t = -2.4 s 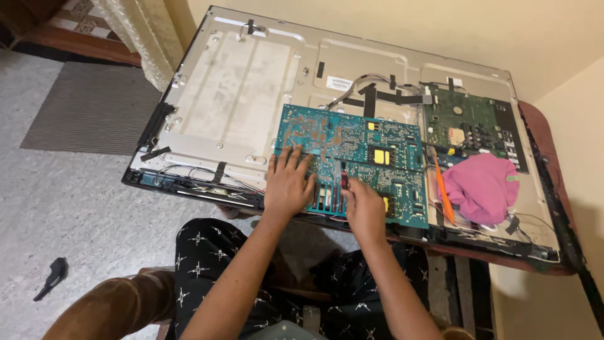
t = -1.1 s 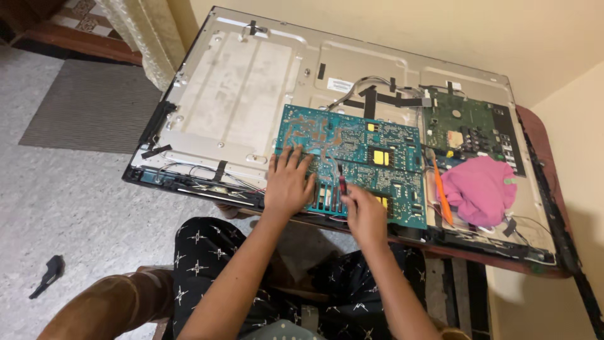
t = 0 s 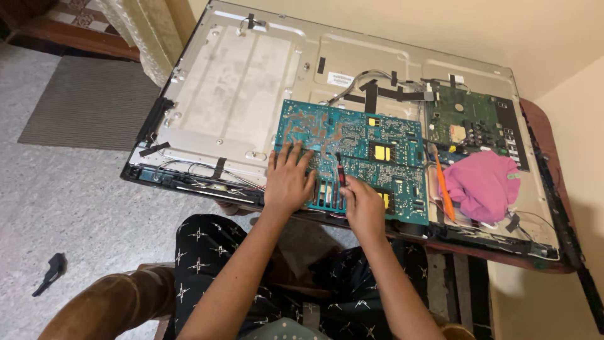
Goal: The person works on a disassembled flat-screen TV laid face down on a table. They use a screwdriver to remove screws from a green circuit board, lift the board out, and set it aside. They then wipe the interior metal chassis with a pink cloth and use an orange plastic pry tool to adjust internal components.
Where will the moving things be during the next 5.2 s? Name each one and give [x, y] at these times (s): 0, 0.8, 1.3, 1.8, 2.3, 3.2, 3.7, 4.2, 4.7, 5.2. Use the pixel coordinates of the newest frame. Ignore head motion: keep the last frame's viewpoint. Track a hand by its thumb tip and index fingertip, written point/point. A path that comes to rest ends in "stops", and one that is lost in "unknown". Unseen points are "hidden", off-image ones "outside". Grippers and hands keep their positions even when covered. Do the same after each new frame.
small red-handled brush tool: [342, 176] [346, 168] [351, 167] [374, 173] [361, 171] [357, 176] [360, 167] [356, 179] [347, 167] [340, 166]
right hand: [344, 190]/[347, 179] [347, 179]/[351, 170] [350, 182]/[351, 171] [365, 180]/[367, 173] [360, 179]/[363, 175] [356, 180]/[359, 182] [357, 181]/[362, 176] [354, 180]/[357, 174] [343, 177]/[348, 173] [337, 175]/[341, 168]

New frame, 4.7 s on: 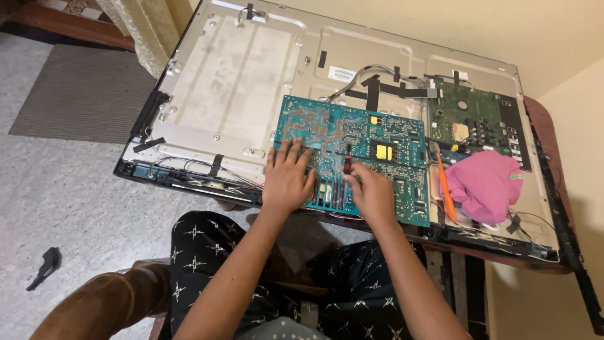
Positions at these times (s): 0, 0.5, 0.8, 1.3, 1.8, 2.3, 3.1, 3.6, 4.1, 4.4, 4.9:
small red-handled brush tool: [347, 165] [340, 163] [351, 166] [337, 161] [336, 155] [336, 155] [338, 162] [329, 164] [327, 159] [323, 156] [319, 158]
right hand: [342, 175]/[347, 170] [337, 173]/[341, 166] [342, 174]/[348, 169] [335, 172]/[338, 166] [336, 169]/[340, 162] [335, 167]/[341, 163] [329, 172]/[333, 165] [325, 171]/[327, 164] [326, 172]/[333, 166] [322, 167]/[328, 162] [321, 166]/[325, 158]

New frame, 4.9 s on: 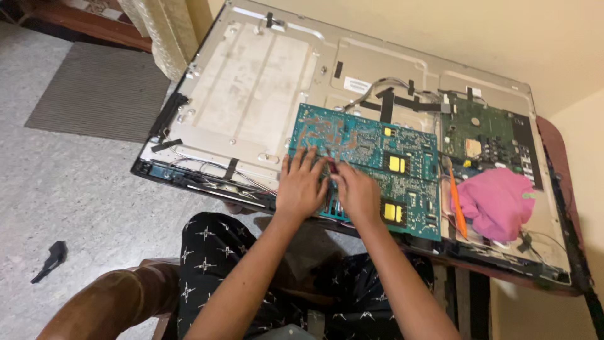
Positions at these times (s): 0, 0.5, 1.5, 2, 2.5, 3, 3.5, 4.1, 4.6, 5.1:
small red-handled brush tool: [332, 167] [336, 171] [385, 163] [336, 132] [327, 137] [327, 131] [323, 122] [326, 133] [326, 133] [359, 154]
left hand: [327, 180]/[324, 157] [326, 180]/[324, 157] [326, 181]/[323, 157] [332, 181]/[307, 149] [331, 180]/[305, 146] [331, 177]/[304, 144] [333, 177]/[306, 145] [332, 176]/[307, 143] [332, 180]/[308, 146] [333, 179]/[316, 148]
right hand: [334, 176]/[338, 168] [334, 176]/[336, 168] [367, 166]/[369, 163] [330, 145]/[331, 137] [324, 140]/[326, 127] [324, 136]/[324, 129] [326, 133]/[326, 126] [324, 140]/[325, 124] [330, 143]/[325, 124] [354, 161]/[363, 162]

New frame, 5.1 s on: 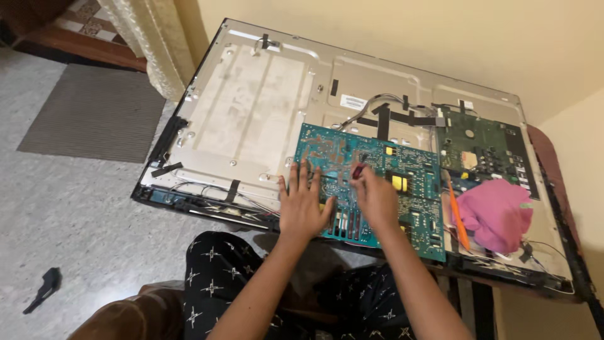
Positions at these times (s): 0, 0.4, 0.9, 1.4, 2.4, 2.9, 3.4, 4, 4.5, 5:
small red-handled brush tool: [358, 171] [361, 178] [357, 172] [355, 168] [347, 164] [352, 163] [354, 161] [351, 163] [348, 162] [347, 167]
right hand: [353, 179]/[362, 179] [356, 185]/[357, 175] [356, 181]/[358, 171] [354, 175]/[355, 164] [347, 173]/[349, 164] [350, 173]/[355, 159] [352, 170]/[357, 166] [353, 171]/[357, 166] [351, 173]/[353, 165] [347, 172]/[351, 166]

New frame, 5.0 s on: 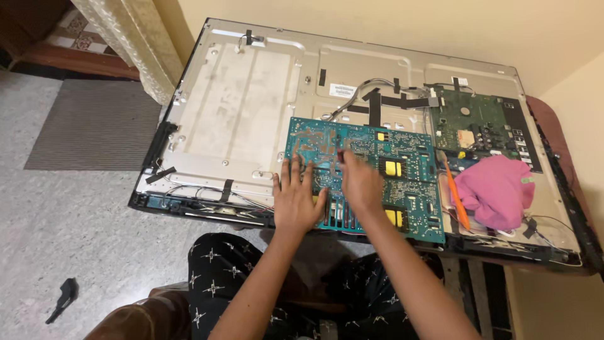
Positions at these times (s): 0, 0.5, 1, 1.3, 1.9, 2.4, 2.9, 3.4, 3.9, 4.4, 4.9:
small red-handled brush tool: [341, 157] [338, 164] [337, 158] [346, 157] [347, 157] [348, 148] [347, 153] [346, 162] [348, 158] [350, 150] [316, 196]
left hand: [325, 188]/[307, 161] [326, 190]/[308, 162] [326, 189]/[308, 162] [325, 189]/[308, 161] [326, 190]/[309, 161] [326, 189]/[308, 161] [326, 188]/[309, 160] [327, 187]/[309, 160] [326, 188]/[309, 161] [327, 190]/[311, 162] [326, 196]/[326, 176]
right hand: [341, 163]/[345, 156] [342, 166]/[343, 158] [337, 169]/[339, 159] [345, 166]/[343, 160] [348, 163]/[350, 161] [347, 160]/[353, 154] [347, 159]/[348, 153] [345, 164]/[347, 155] [346, 166]/[351, 161] [349, 161]/[354, 158] [317, 201]/[318, 193]

